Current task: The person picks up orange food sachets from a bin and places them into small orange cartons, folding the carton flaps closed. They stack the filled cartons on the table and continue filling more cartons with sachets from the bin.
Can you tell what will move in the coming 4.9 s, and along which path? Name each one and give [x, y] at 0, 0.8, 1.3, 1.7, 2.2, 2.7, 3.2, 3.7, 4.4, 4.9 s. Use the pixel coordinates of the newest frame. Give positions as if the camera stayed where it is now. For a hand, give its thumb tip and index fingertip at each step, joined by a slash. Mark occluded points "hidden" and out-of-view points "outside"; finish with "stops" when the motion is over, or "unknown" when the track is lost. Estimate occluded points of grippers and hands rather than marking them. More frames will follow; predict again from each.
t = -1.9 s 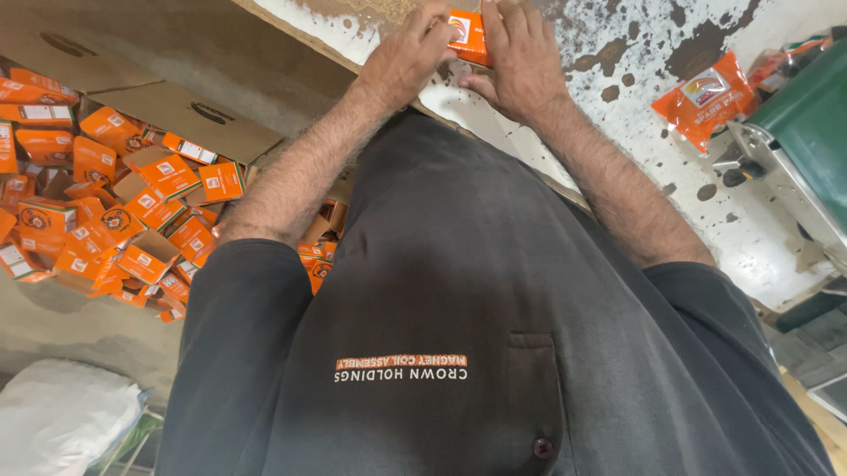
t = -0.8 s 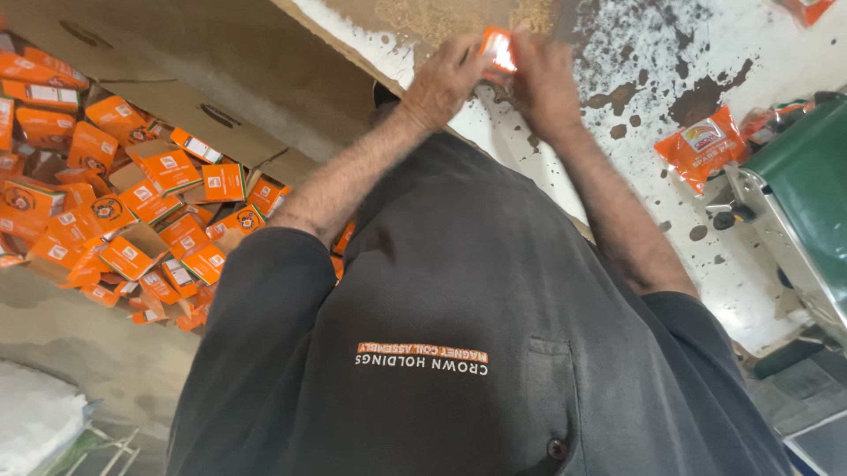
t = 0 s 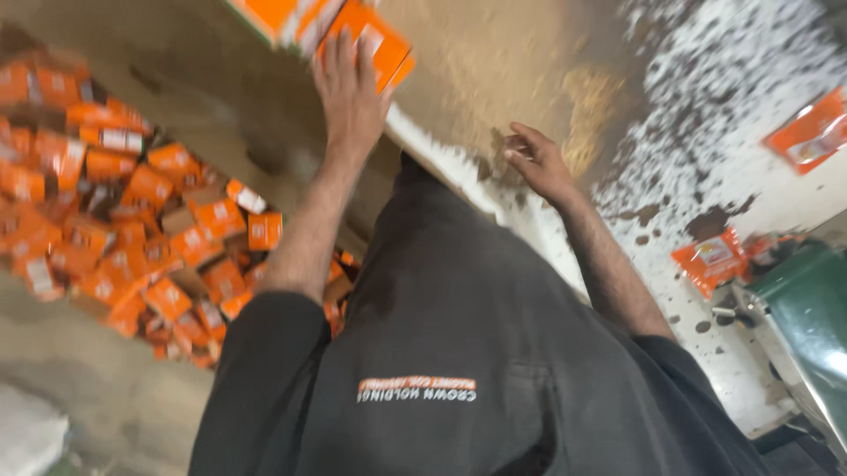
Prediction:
small orange carton: [371, 48] [347, 70] [347, 70] [347, 70] [347, 70] [347, 70] hidden hidden hidden hidden
small orange carton: hidden outside [506, 179] [518, 184] [563, 199] [575, 212] [582, 207] [569, 201] [563, 201] [563, 195]
orange plastic sachet: [711, 260] [711, 260] [711, 260] [699, 247] [604, 198] [574, 218] [567, 208] [563, 202] hidden hidden
left hand: [393, 90]/[363, 36] [426, 189]/[422, 159] [496, 168]/[487, 129] [499, 193]/[492, 142] [546, 197]/[566, 165] [538, 198]/[561, 179] [538, 210]/[561, 186] [525, 208]/[540, 183] [534, 205]/[552, 166] [544, 202]/[555, 170]
right hand: [508, 150]/[516, 120] [574, 50]/[648, 13] [632, 216]/[670, 224] [688, 245]/[714, 241] [595, 218]/[619, 187] [581, 229]/[586, 205] [547, 241]/[562, 204] [589, 210]/[601, 184] [560, 224]/[572, 199] [553, 211]/[576, 179]

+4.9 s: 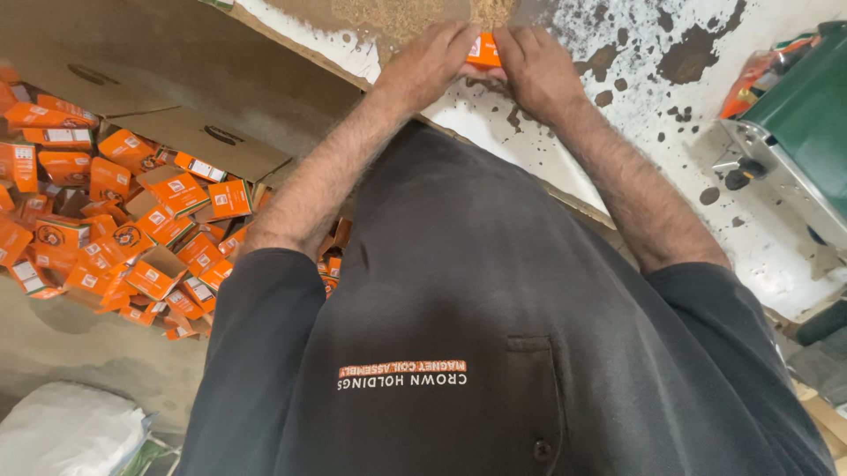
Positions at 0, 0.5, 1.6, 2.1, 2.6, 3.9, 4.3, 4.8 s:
small orange carton: [484, 52] [477, 68] outside outside stops
small orange carton: hidden hidden hidden hidden outside [478, 18] [479, 25] [475, 28]
orange plastic sachet: outside outside outside outside outside [521, 52] [457, 40] [450, 38]
left hand: [473, 73]/[472, 25] [459, 91]/[461, 72] outside [357, 4]/outside outside [457, 50]/outside [446, 62]/outside [449, 69]/[445, 8]
right hand: [487, 81]/[501, 30] [484, 103]/[502, 37] unknown

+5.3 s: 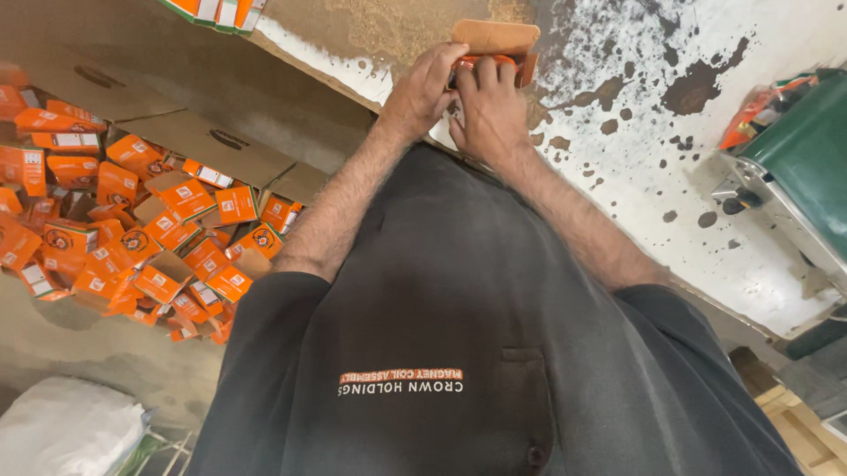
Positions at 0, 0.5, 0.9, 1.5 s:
small orange carton: [492, 66] [485, 68] [478, 75] [469, 70]
left hand: [456, 96]/[461, 44] [455, 103]/[450, 62] [447, 89]/[450, 71] [461, 90]/[461, 46]
right hand: [454, 118]/[463, 65] [524, 70]/[529, 34] [495, 119]/[488, 73] [479, 92]/[488, 43]

